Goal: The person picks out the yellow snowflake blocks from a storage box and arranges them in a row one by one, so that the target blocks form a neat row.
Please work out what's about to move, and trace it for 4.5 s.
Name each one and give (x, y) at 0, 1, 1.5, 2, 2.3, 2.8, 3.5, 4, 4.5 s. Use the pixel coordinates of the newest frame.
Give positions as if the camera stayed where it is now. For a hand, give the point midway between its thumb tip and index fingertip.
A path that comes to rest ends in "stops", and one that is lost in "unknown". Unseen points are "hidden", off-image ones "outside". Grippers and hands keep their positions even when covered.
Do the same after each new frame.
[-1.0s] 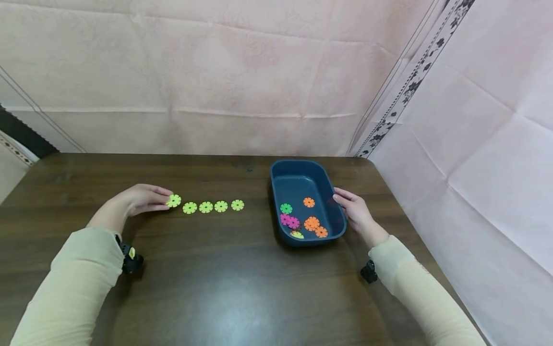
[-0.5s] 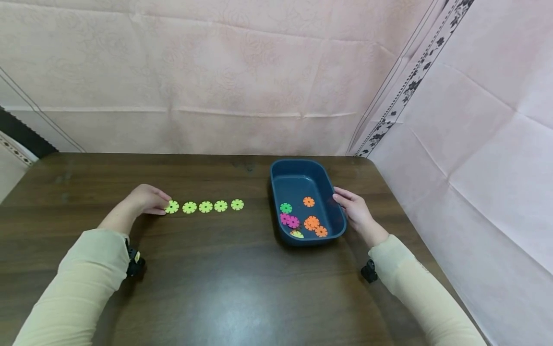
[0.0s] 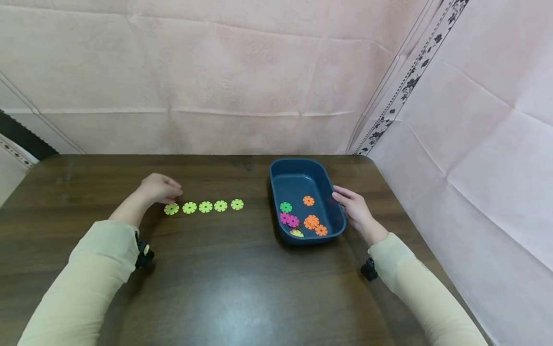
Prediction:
yellow snowflake block: (296, 233) (296, 233) (296, 233) (298, 231) (299, 231) (301, 225) (302, 221) (304, 217) (307, 191)
left hand: (182, 191) (309, 206) (303, 228) (300, 228) (301, 226) (305, 222) (300, 221) (304, 215) (305, 189)

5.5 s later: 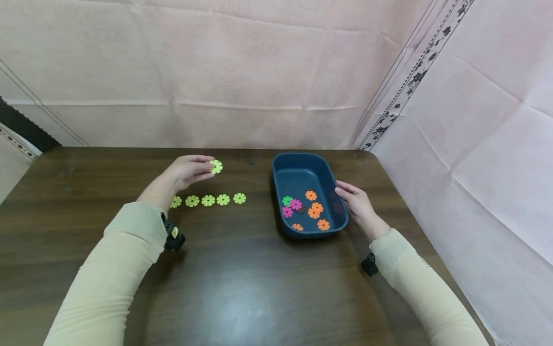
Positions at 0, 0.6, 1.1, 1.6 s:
yellow snowflake block: (216, 166) (166, 183) (157, 200) (156, 203)
left hand: (211, 163) (162, 180) (155, 196) (151, 200)

